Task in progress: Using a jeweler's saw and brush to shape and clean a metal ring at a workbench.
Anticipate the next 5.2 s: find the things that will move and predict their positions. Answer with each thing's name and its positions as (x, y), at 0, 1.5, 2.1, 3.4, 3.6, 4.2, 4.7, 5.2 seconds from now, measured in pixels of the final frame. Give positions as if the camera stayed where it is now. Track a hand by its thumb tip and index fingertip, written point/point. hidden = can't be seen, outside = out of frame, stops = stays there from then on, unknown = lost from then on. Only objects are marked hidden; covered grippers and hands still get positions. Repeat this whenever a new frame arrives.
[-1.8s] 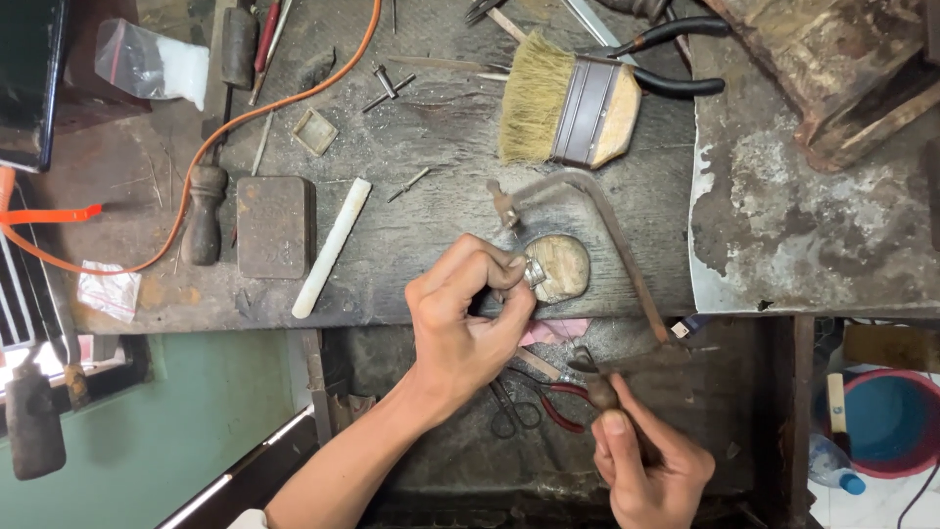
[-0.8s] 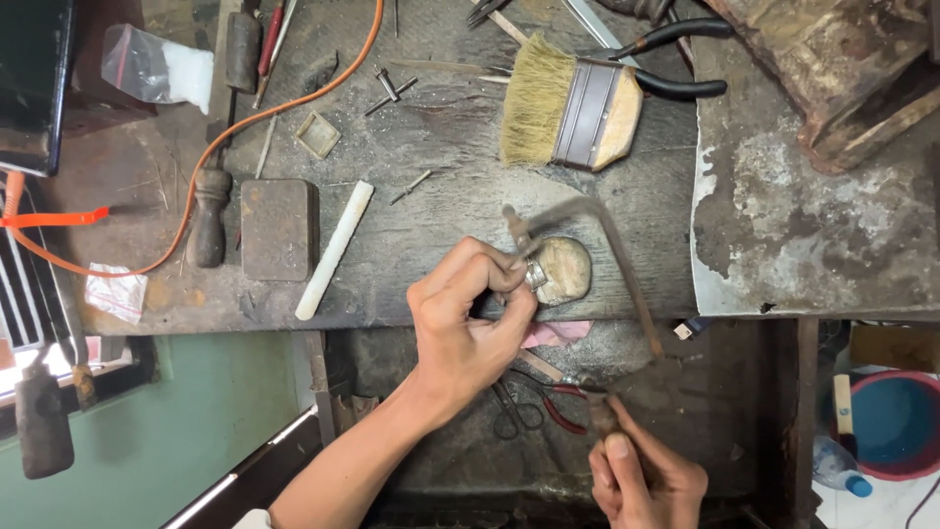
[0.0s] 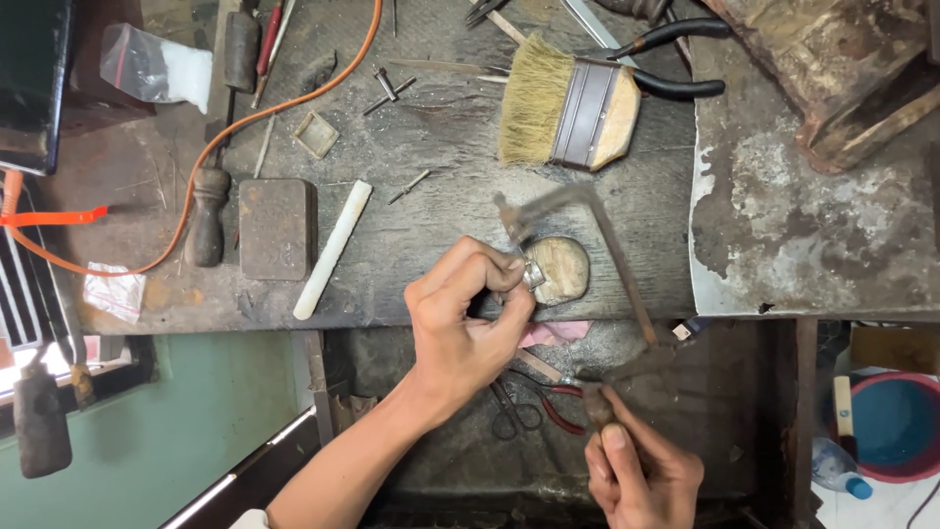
jeweler's saw: (630, 289) (634, 299) (632, 294) (711, 301) (754, 297) (481, 320) (487, 313) (526, 309)
right hand: (610, 430)/(606, 387) (613, 440)/(609, 396) (613, 438)/(605, 394) (653, 447)/(657, 397) (690, 425)/(704, 395) (596, 399)/(604, 369) (580, 393)/(593, 360) (590, 402)/(597, 366)

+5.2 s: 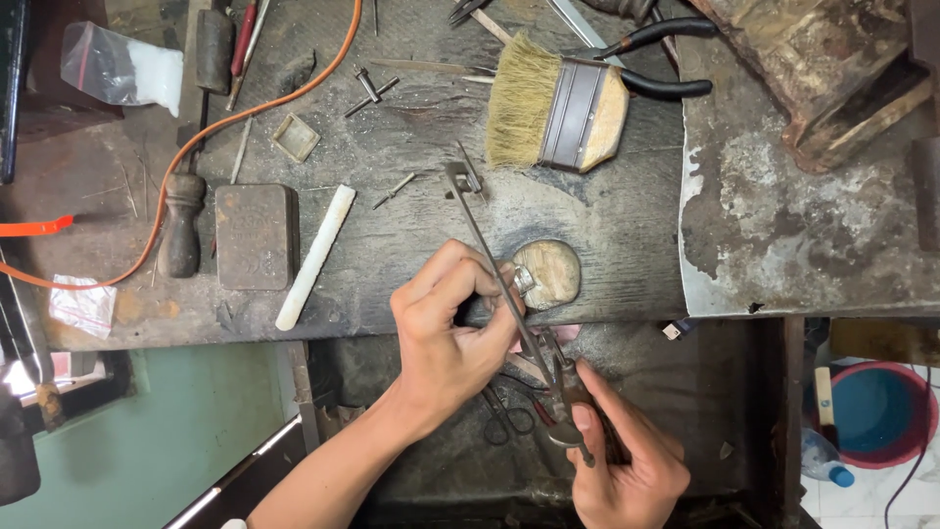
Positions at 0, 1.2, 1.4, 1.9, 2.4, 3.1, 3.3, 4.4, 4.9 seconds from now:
jeweler's saw: (515, 316) (464, 349) (472, 357) (467, 349) (493, 349) (587, 327) (585, 321) (630, 300) (628, 299)
right hand: (582, 410)/(588, 372) (582, 425)/(589, 403) (586, 429)/(596, 406) (583, 428)/(591, 404) (594, 432)/(603, 401) (610, 431)/(601, 398) (610, 425)/(603, 393) (617, 433)/(596, 393) (620, 440)/(594, 399)

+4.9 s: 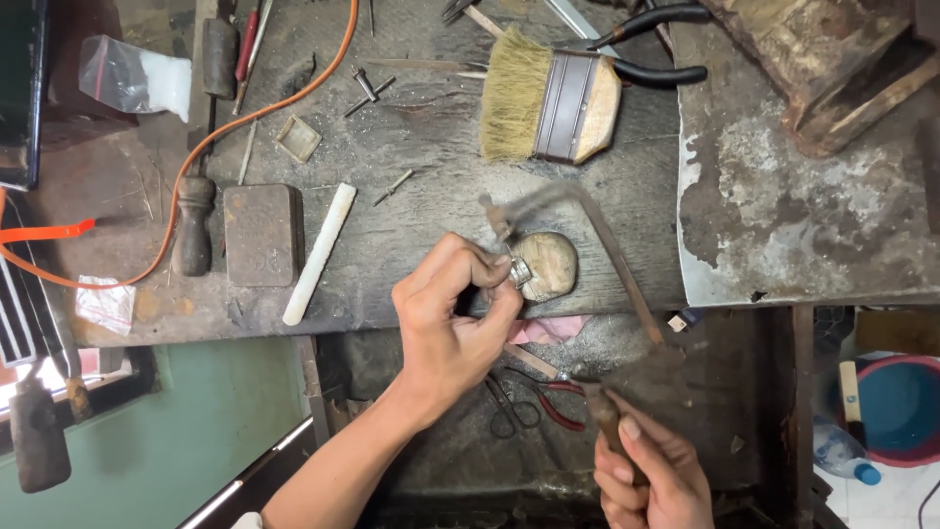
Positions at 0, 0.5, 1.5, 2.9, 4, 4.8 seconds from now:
jeweler's saw: (633, 291) (631, 307) (620, 304) (685, 267) hidden (633, 270)
silver ring: (520, 270) (517, 275) (517, 273) (495, 284) (420, 427) (472, 416)
wide bristle brush: (551, 101) (551, 101) (551, 101) (551, 101) (494, 133) (612, 368)
left hand: (498, 277)/(479, 304) (496, 279)/(479, 306) (497, 280)/(481, 306) (485, 286)/(468, 305) (426, 440)/(410, 424) (474, 419)/(454, 392)
right hand: (626, 432)/(600, 391) (625, 438)/(590, 406) (619, 437)/(581, 414) (822, 337)/(850, 320) (528, 140)/(502, 76) (618, 393)/(683, 345)

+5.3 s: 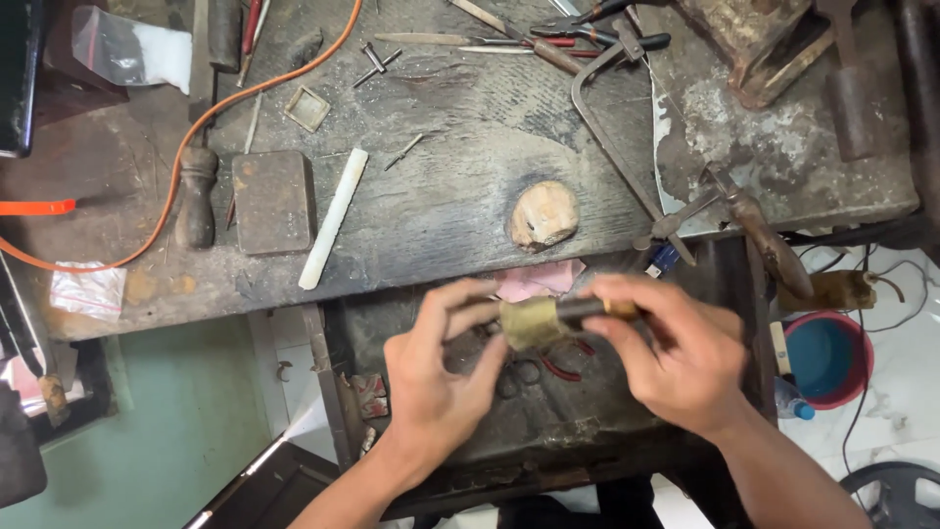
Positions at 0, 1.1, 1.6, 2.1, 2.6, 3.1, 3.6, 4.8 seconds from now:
wide bristle brush: (566, 313) (634, 128) stops
left hand: (514, 330)/(484, 289) (508, 308)/(513, 292) (509, 308)/(515, 294) (508, 306)/(510, 285) (498, 295)/(504, 286) (518, 320)/(494, 272) (518, 316)/(485, 271) (507, 310)/(480, 258)
right hand: (607, 319)/(621, 294) (503, 317)/(515, 291) (516, 309)/(528, 296) (516, 309)/(528, 297) (519, 305)/(528, 304) (519, 315)/(539, 300) (519, 308)/(536, 298) (521, 317)/(538, 301)

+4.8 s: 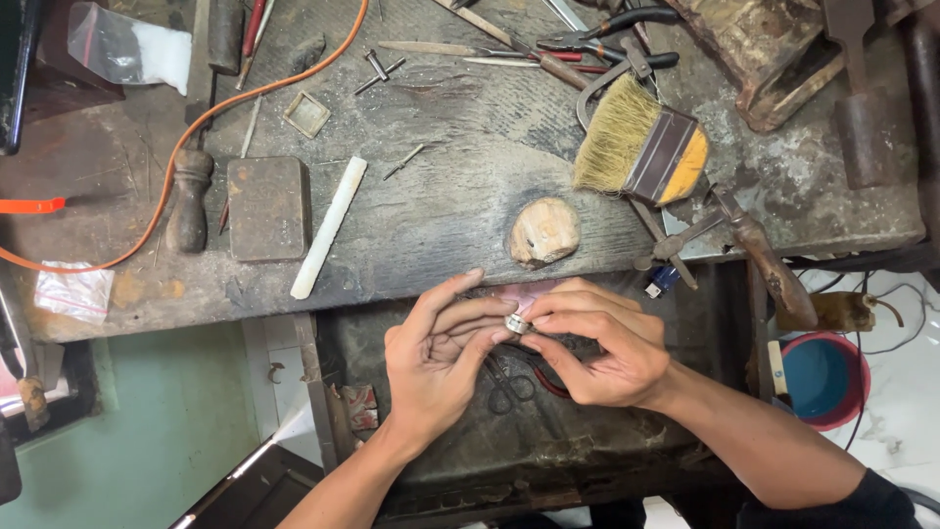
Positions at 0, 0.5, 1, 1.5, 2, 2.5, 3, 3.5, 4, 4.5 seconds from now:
jeweler's saw: (643, 215) (643, 215) (643, 215) (643, 215) (643, 215) (643, 215) (669, 214) (643, 230) (577, 263) (704, 254)
silver ring: (517, 323) (519, 327) (518, 321) (485, 281) (473, 254) (473, 254) (473, 254) (473, 254) (473, 254) (479, 264)
wide bristle brush: (642, 145) (642, 145) (642, 145) (642, 145) (642, 145) (642, 145) (649, 133) (690, 108) stops
white wax stick: (329, 228) (329, 228) (329, 228) (329, 228) (329, 228) (329, 228) (340, 214) (462, 271) (429, 257) (349, 242)
left hand: (505, 329)/(479, 274) (508, 333)/(490, 283) (518, 343)/(492, 281) (491, 300)/(477, 258) (508, 416)/(522, 417) (374, 286)/(357, 258) (340, 225)/(323, 214) (450, 294)/(470, 276) (412, 276)/(427, 270) (486, 275)/(488, 241)
right hand: (520, 337)/(538, 322) (513, 348)/(535, 319) (516, 331)/(535, 315) (537, 305)/(545, 308) (531, 412)/(502, 361) (700, 284)/(701, 263) (729, 258)/(738, 225) (618, 317)/(628, 270) (583, 364)/(598, 331) (646, 364)/(667, 316)

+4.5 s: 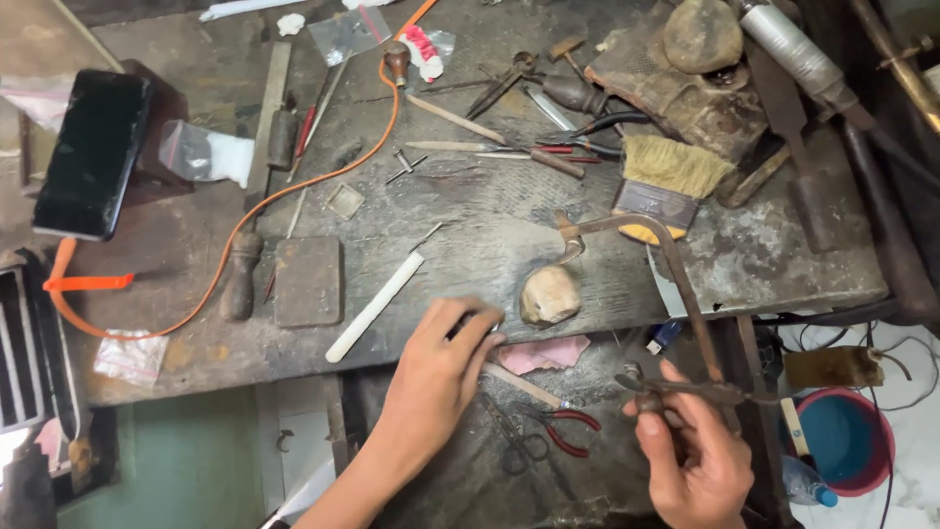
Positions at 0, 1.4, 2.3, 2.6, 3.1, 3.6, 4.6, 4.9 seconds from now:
jeweler's saw: (693, 313) (551, 330) (558, 329) (549, 325) (541, 336) (527, 345) stops
silver ring: (492, 326) (550, 300) stops
left hand: (499, 336)/(501, 305) (553, 304)/(552, 304) (559, 302)/(559, 293) (560, 302)/(559, 303) (562, 301)/(561, 310) (567, 298)/(561, 304) (567, 295)/(560, 309) (563, 301)/(560, 301)
right hand: (649, 416)/(665, 370) (601, 409)/(593, 382) (595, 390)/(587, 368) (598, 385)/(586, 356) (609, 381)/(588, 352) (593, 399)/(579, 360) stops

